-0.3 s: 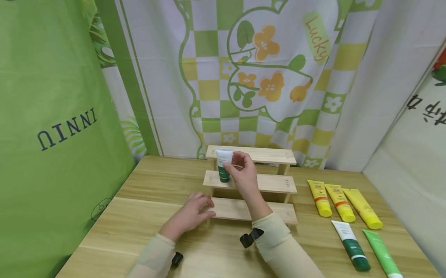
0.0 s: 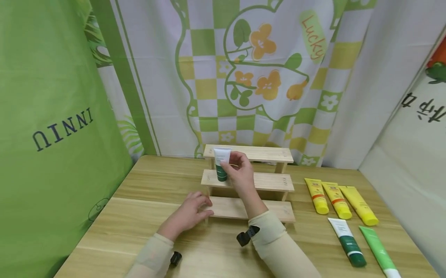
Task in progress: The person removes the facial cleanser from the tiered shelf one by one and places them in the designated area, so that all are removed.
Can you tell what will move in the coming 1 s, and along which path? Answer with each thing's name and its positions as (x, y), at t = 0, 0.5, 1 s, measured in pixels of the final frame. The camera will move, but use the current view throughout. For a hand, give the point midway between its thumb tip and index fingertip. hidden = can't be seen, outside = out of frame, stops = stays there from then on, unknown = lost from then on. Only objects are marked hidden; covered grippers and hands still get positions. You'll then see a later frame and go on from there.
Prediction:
white and dark green cleanser tube: (222, 164) (229, 169) (279, 181)
right hand: (229, 159) (236, 164) (288, 174)

